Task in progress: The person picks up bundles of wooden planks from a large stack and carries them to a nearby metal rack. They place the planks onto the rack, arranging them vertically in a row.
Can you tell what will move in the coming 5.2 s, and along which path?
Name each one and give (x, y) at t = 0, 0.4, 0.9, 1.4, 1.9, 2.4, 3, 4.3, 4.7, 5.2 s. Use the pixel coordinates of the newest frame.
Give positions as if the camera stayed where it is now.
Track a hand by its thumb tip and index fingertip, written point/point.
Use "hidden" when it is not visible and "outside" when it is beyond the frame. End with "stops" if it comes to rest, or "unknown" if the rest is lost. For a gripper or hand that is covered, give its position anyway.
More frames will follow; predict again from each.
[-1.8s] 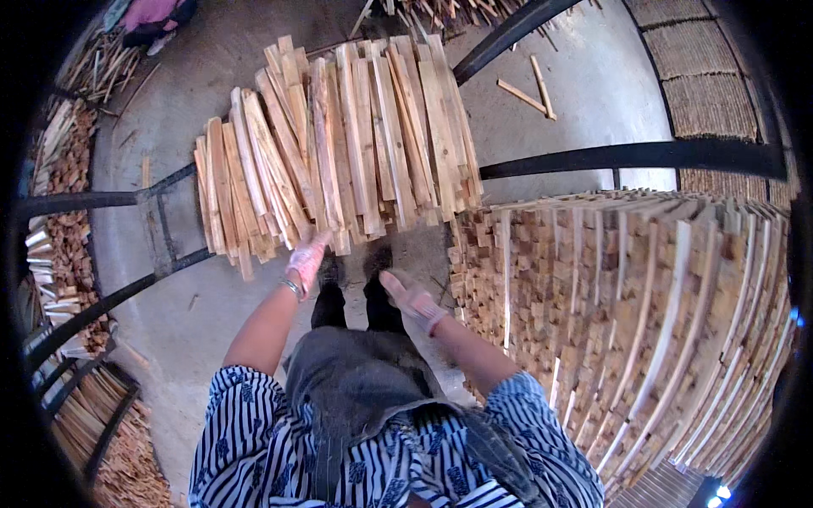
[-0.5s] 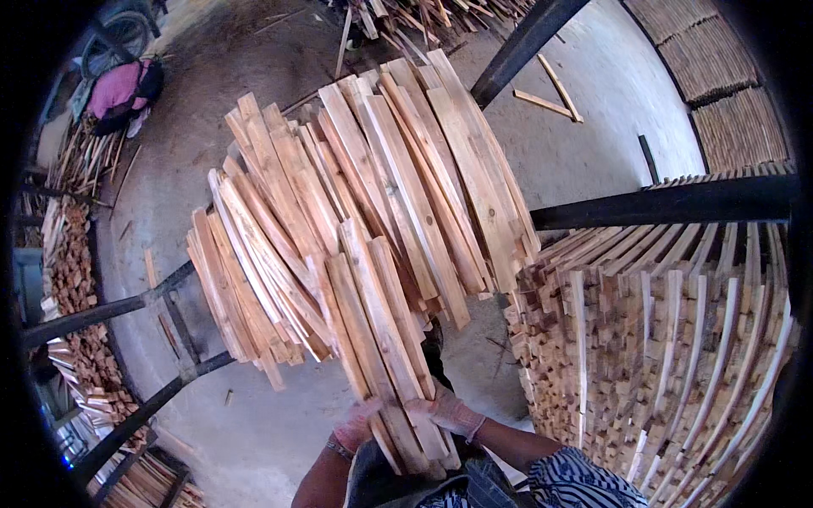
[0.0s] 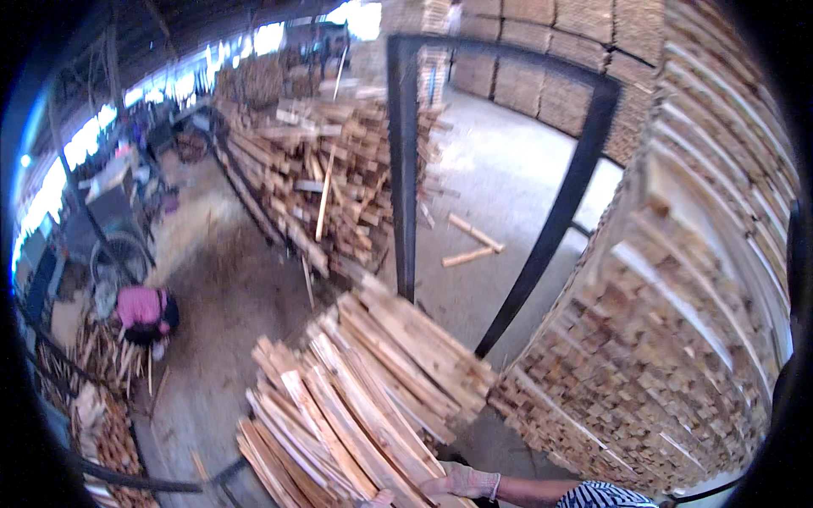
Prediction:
bundle of wooden planks: (366, 438) (432, 412) (733, 378) hidden hidden hidden hidden hidden (784, 265) (740, 262)
left hand: (402, 488)/(408, 477) outside/(435, 478) (619, 496)/(618, 474) unknown
right hand: (424, 491)/(421, 474) (477, 504)/(480, 453) (693, 506)/(699, 440) unknown

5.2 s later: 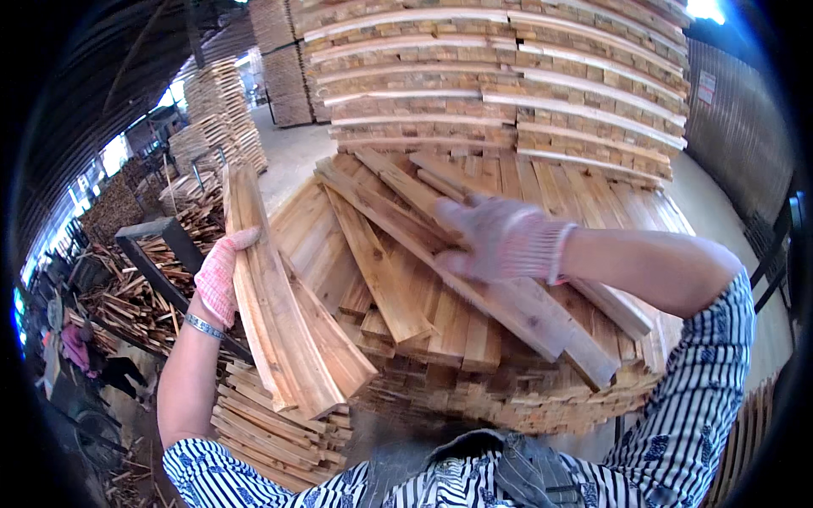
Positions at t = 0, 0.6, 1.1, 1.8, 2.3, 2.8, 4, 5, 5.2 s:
bundle of wooden planks: (282, 305) (315, 273) (325, 286) (339, 270) (332, 277) stops
bunch of narrow wooden slats: (514, 241) (526, 247) (548, 240) (545, 219) (511, 163) (516, 63) (525, 193) (589, 198) (603, 189)
left hand: (255, 230)/(269, 237) (276, 221)/(280, 216) (289, 233)/(271, 203) (370, 225)/(361, 218) (456, 152)/(476, 172) (511, 11)/outside (426, 173)/(441, 156) (390, 181)/(409, 151) (415, 184)/(432, 157)
right hand: (459, 258)/(458, 200) (465, 218)/(455, 179) (530, 253)/(530, 207) (546, 248)/(539, 204) (538, 206)/(524, 156) (519, 25)/(512, 36) (645, 266)/(633, 235) (615, 209)/(607, 193) (617, 209)/(606, 191)

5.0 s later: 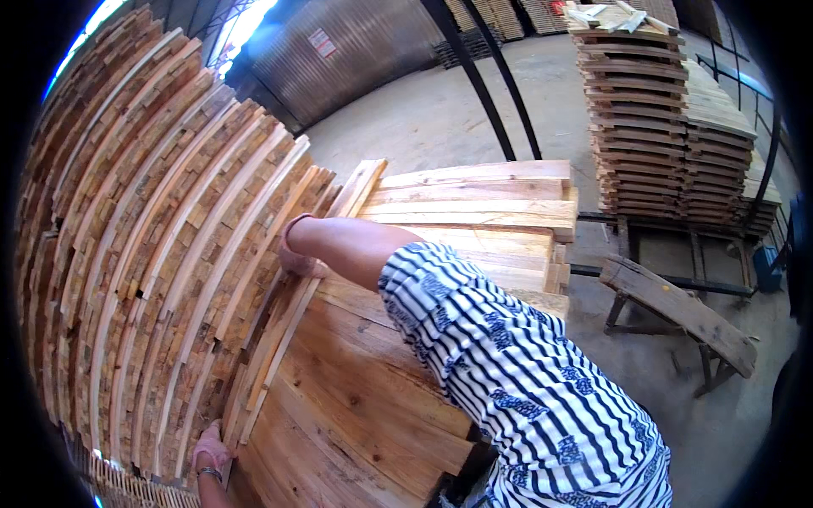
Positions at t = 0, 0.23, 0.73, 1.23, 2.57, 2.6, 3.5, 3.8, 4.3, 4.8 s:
bunch of narrow wooden slats: (295, 298) (303, 267) (296, 265) (249, 367) stops
flat yellowish plank: outside outside outside outside outside outside (236, 495) (229, 496) (207, 500) (186, 502)
left hand: (236, 439)/(219, 407) (246, 419)/(232, 388) (235, 411)/(220, 386) (161, 499)/(141, 491) outside outside unknown
right hand: (330, 253)/(316, 250) (336, 242)/(320, 242) (331, 239)/(315, 241) (293, 316)/(246, 301) outside/(232, 503) outside/(236, 503) (261, 481)/(241, 452) (259, 478)/(245, 445) (256, 465)/(229, 429) (212, 441)/(188, 422)

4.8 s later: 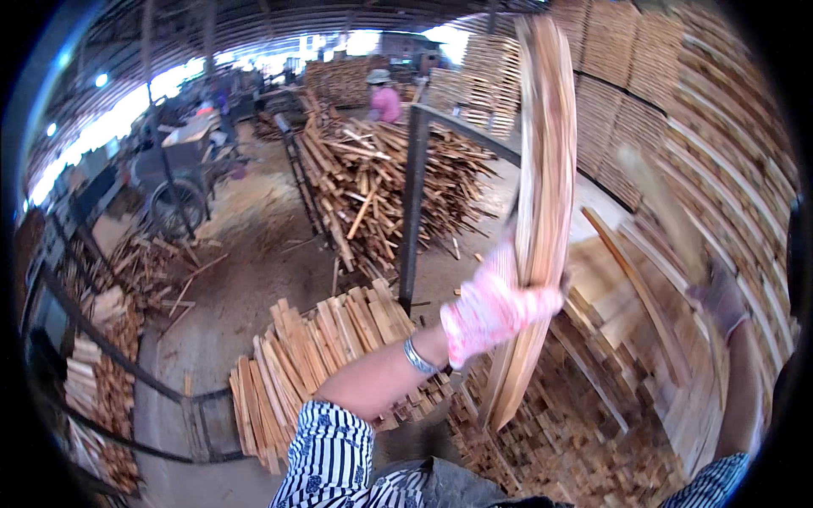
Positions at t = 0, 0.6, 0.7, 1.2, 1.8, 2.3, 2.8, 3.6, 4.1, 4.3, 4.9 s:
flat yellowish plank: (680, 235) hidden (764, 374) (724, 433) (735, 427) (714, 479) hidden (691, 498) hidden hidden (708, 480)
reddish wooden planks: (540, 229) (751, 295) (731, 313) (654, 364) (660, 347) (678, 374) (675, 381) (680, 374) (684, 363) (674, 364) (674, 364)
orange-brown wooden slat: (639, 292) (639, 292) (639, 292) (639, 292) (639, 292) (639, 292) (639, 292) (639, 292) (660, 259) (670, 242) (692, 194)
left hand: (572, 297)/(558, 225) (756, 274)/(767, 236) (758, 251)/(769, 214) (634, 379)/(672, 352) (644, 363)/(673, 343) (631, 346)/(662, 330) (634, 334)/(661, 318) (631, 339)/(659, 322) (659, 301)/(670, 289) (634, 281)/(650, 285) (720, 208)/(728, 178)

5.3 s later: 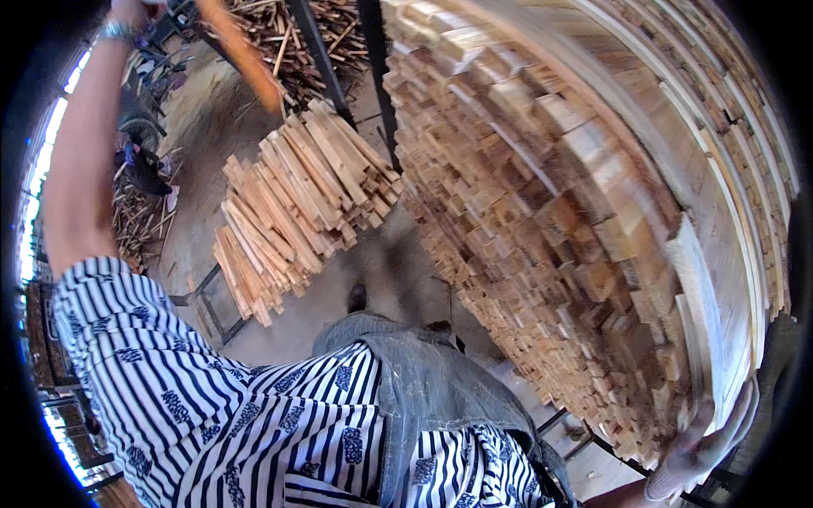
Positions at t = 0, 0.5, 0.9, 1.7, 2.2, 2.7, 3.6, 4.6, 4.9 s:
orange-brown wooden slat: (235, 44) (268, 232) (264, 208) hidden hidden hidden hidden hidden hidden
bundle of wooden planks: hidden (305, 179) (305, 179) (315, 172) (313, 175) (316, 176) (340, 240) (246, 102) (211, 63)
right hand: (714, 405)/(754, 383) (405, 282)/(420, 275) (388, 235)/(387, 249) (339, 192)/(362, 189) (329, 201)/(356, 194) (338, 209)/(355, 195) (355, 240)/(359, 247) (237, 174)/(309, 117) (307, 45)/(492, 46)

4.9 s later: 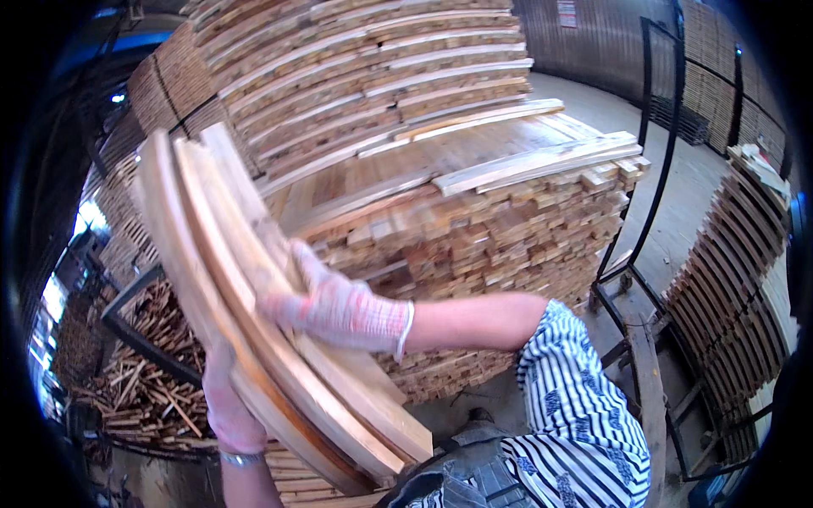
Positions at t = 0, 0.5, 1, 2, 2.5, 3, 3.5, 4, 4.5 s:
bundle of wooden planks: (260, 311) (429, 127) (437, 132) (371, 150) (367, 129) (367, 129) (367, 129) (367, 129) (364, 145)
pair of pale wooden planks: hidden (355, 155) (366, 169) (281, 228) (249, 230) (239, 237) (233, 228) (242, 226) (242, 226)
knotty yellow plank: hidden hidden hidden (351, 157) (309, 159) (241, 214) (239, 202) stops
left hand: (218, 343)/(247, 320) (344, 110)/(361, 125) (385, 147)/(368, 151) (281, 184)/(287, 196) (265, 190)/(274, 201) (258, 196)/(268, 205) (254, 198)/(232, 195) (270, 205)/(262, 195) (268, 201)/(257, 192)
right hand: (262, 308)/(311, 244) (429, 140)/(438, 133) (453, 131)/(461, 127) (362, 172)/(355, 158) (331, 153)/(334, 148) (261, 216)/(265, 210) (259, 192)/(276, 183) (386, 124)/(376, 115) (391, 151)/(393, 136)

